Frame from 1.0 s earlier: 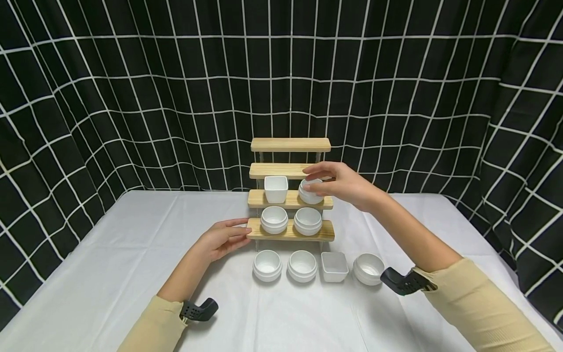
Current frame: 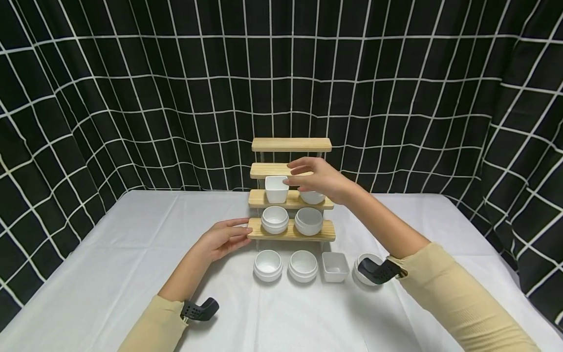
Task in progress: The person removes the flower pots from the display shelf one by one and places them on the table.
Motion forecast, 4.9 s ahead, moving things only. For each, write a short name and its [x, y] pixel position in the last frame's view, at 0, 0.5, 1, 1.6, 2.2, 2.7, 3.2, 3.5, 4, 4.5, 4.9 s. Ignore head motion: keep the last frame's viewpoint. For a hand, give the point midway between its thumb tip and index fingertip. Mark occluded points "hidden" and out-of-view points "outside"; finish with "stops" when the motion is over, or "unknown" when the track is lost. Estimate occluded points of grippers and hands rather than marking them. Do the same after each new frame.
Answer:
right hand: [299, 175] [292, 174] [289, 175] [287, 181] [284, 183] [284, 184] [285, 183] [285, 182] [285, 181] [284, 183] [282, 188]

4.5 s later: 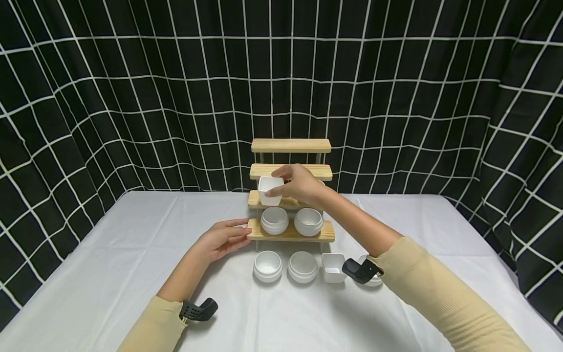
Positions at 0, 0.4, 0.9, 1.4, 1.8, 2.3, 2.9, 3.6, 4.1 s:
white square flower pot: [270, 191] [269, 195] [269, 203] [270, 210] [271, 217] [272, 228] [271, 243] [269, 259] [267, 271]
right hand: [284, 184] [281, 189] [282, 194] [283, 203] [284, 210] [285, 220] [284, 234] [282, 249] [281, 260]

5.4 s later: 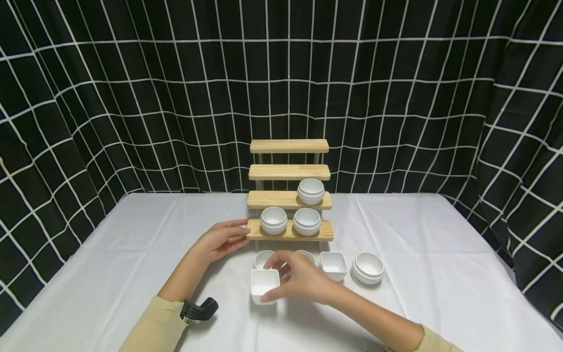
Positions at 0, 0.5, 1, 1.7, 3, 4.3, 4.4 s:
right hand: [279, 274] [279, 278] [279, 280] [279, 280] [285, 259] [298, 237] [299, 235]

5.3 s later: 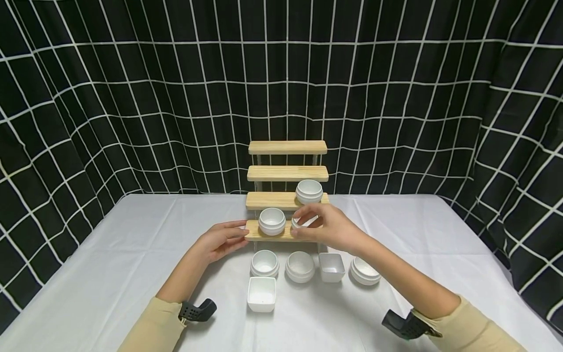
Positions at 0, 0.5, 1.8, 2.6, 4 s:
right hand: [305, 221] [307, 212] [317, 189] [324, 179] [319, 187]

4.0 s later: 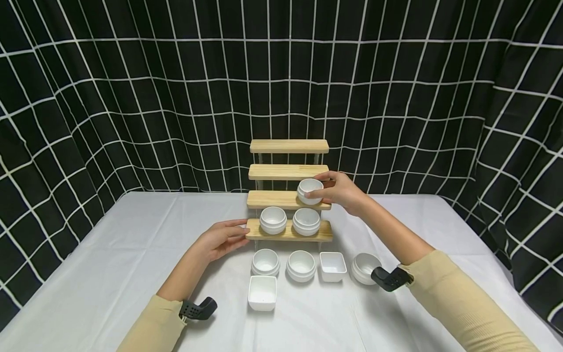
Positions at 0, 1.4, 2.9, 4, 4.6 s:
white round flower pot: [311, 192] [311, 190] [315, 201] [314, 222] [310, 239]
right hand: [320, 186] [321, 185] [324, 195] [323, 216] [320, 231]

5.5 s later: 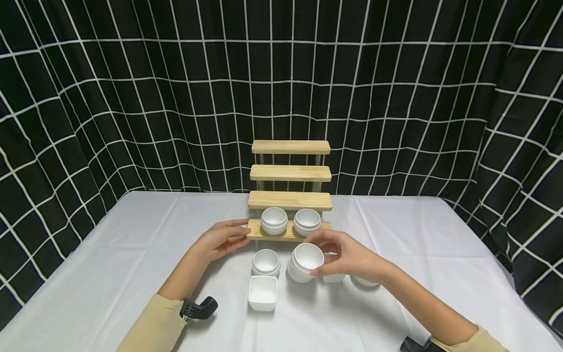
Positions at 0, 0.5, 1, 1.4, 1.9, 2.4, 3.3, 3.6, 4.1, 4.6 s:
white round flower pot: [308, 260] [308, 269] [308, 274] [307, 281] [306, 286] [305, 291] [304, 296] stops
right hand: [318, 251] [317, 259] [318, 264] [318, 270] [317, 275] [316, 278] [314, 284] [315, 285] [316, 283] [319, 279]

